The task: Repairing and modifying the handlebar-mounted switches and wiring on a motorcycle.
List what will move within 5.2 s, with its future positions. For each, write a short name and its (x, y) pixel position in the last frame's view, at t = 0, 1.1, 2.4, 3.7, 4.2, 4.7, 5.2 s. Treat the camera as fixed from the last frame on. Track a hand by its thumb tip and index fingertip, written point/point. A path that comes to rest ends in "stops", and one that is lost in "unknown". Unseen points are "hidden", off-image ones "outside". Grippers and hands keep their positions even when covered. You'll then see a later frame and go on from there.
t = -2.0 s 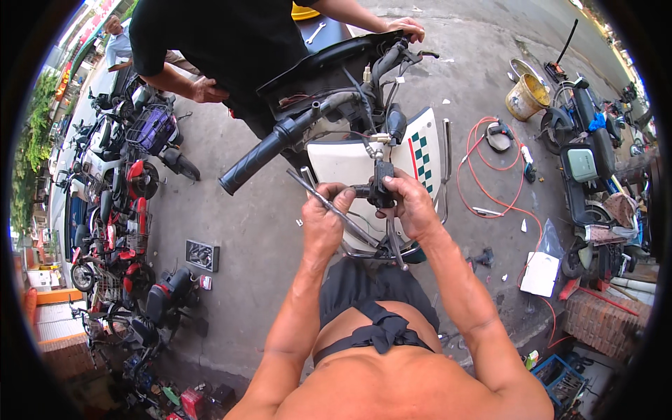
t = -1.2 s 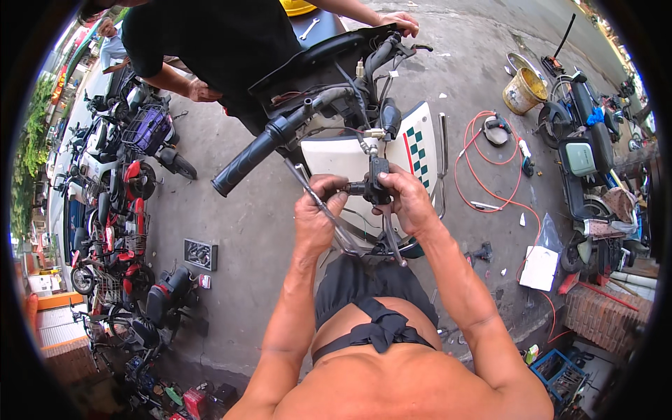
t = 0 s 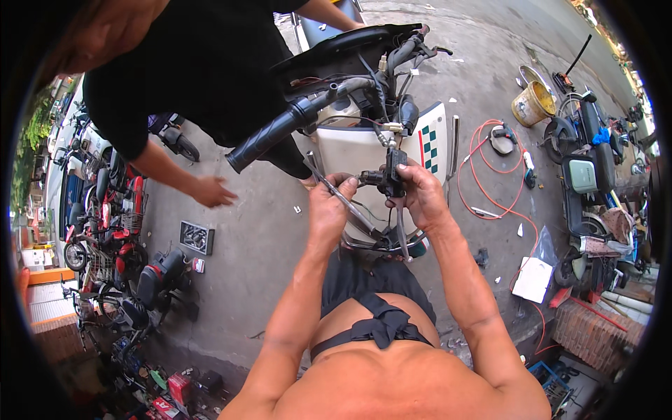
black brake master cylinder with lever: (391, 176) (393, 177) (375, 190) (362, 194) stops
dark thin T-handle wrench: (338, 196) (345, 205) (267, 316) (414, 373) (436, 368) (428, 360) (384, 366)
left hand: (354, 177)/(351, 179) (358, 180)/(358, 178) (265, 304)/(270, 302) (404, 378)/(410, 372) (429, 374)/(434, 368) (421, 363)/(425, 358) (380, 362)/(380, 358)
right hand: (403, 167)/(388, 163) (402, 165)/(390, 164) (391, 175)/(383, 171) (435, 389)/(439, 387) (395, 351)/(390, 345) outside outside

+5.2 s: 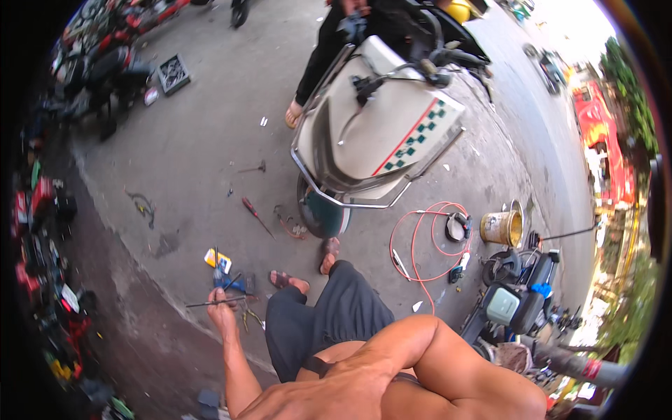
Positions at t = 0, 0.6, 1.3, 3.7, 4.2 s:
dark thin T-handle wrench: (220, 299) (220, 284) (259, 297) (292, 309) (288, 305)
left hand: (220, 290)/(223, 288) (229, 272)/(231, 272) (256, 294)/(256, 285) (302, 333)/(298, 329) (329, 329)/(330, 329)
right hand: outside (548, 354)/(516, 359) (408, 251)/(409, 254) (277, 264)/(276, 259) (278, 283)/(276, 282)

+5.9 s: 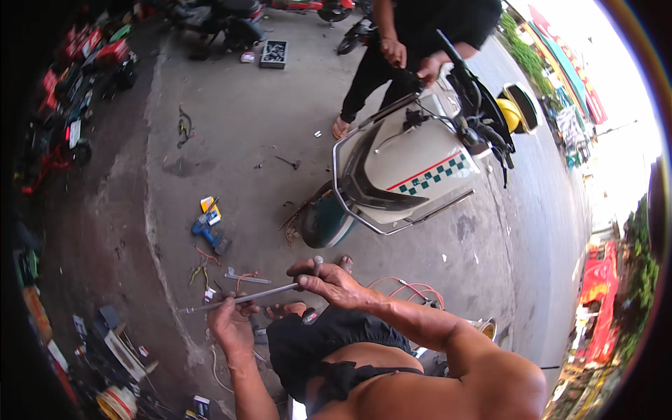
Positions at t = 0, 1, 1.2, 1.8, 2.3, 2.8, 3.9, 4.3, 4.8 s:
black brake master cylinder with lever: (414, 119) (414, 119) (395, 125) (408, 114) (419, 107) stops
silver T-handle socket wrench: (250, 297) (474, 173) (478, 152) (478, 140) (477, 138) (478, 137) (482, 139) (485, 135) (487, 133)
left hand: (226, 300)/(230, 291) (399, 142)/(388, 117) (401, 135)/(394, 112) (412, 123)/(413, 112) (418, 112)/(427, 102) (419, 120)/(423, 110) (419, 120)/(421, 111) stops
right hand: (302, 283)/(291, 273) (502, 201)/(491, 203) (509, 173)/(499, 177) (509, 157)/(501, 162) (506, 153)/(502, 157) (519, 145)/(510, 146) (514, 153)/(508, 155) (525, 158)/(517, 150) (516, 149)/(503, 150)

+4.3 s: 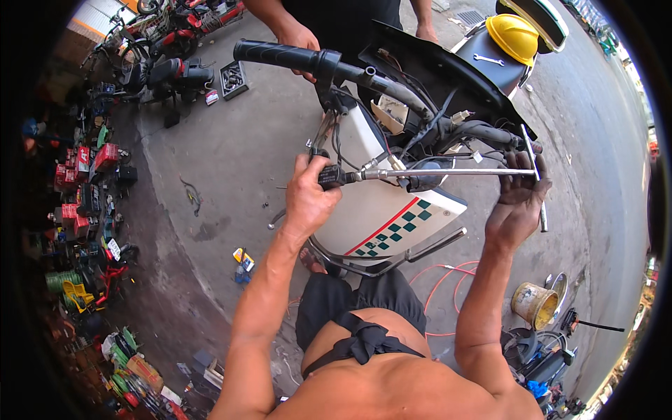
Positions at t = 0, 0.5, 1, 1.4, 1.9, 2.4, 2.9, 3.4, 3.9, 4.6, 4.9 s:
black brake master cylinder with lever: (326, 171) (323, 171) (324, 171) (304, 162) (317, 166) (325, 168) (325, 167) (322, 169) (324, 173) (317, 177) (316, 175)
silver T-handle socket wrench: (452, 172) (449, 175) (505, 273) (420, 321) (470, 275) hidden hidden hidden hidden hidden hidden
brake hose with metal banjo fitting: (370, 166) (370, 166) (370, 166) (370, 166) (370, 166) (361, 173) (362, 170) (360, 172) stops
left hand: (333, 185)/(329, 167) (330, 183)/(325, 166) (329, 184)/(326, 169) (312, 172)/(309, 159) (324, 176)/(321, 161) (331, 180)/(330, 162) (333, 179)/(329, 159) (331, 181)/(326, 161) (329, 181)/(323, 150) (306, 185)/(316, 152) (305, 169)/(318, 155)
right hand: (549, 183)/(537, 154) (531, 164)/(507, 166) (532, 309)/(523, 305) (427, 334)/(423, 336) (438, 268)/(434, 276) (367, 162)/(365, 178) (366, 167)/(367, 175) (362, 167)/(364, 172) (360, 170)/(362, 170) (364, 165)/(364, 172) (364, 164)/(364, 169)

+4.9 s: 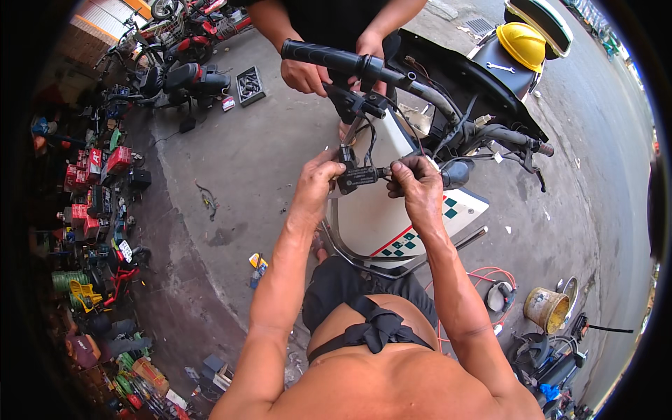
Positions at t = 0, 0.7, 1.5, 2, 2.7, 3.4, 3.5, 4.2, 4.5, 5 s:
black brake master cylinder with lever: (351, 173) (351, 172) (351, 169) (348, 166) (349, 168) (346, 167) (346, 167) (338, 173) (353, 161) (356, 159)
left hand: (339, 167)/(350, 155) (375, 185)/(342, 142) (375, 186)/(341, 134) (374, 182)/(342, 135) (378, 183)/(341, 136) (373, 180)/(344, 141) (371, 180)/(343, 140) (327, 176)/(349, 165) (373, 172)/(364, 155) (378, 171)/(362, 151)

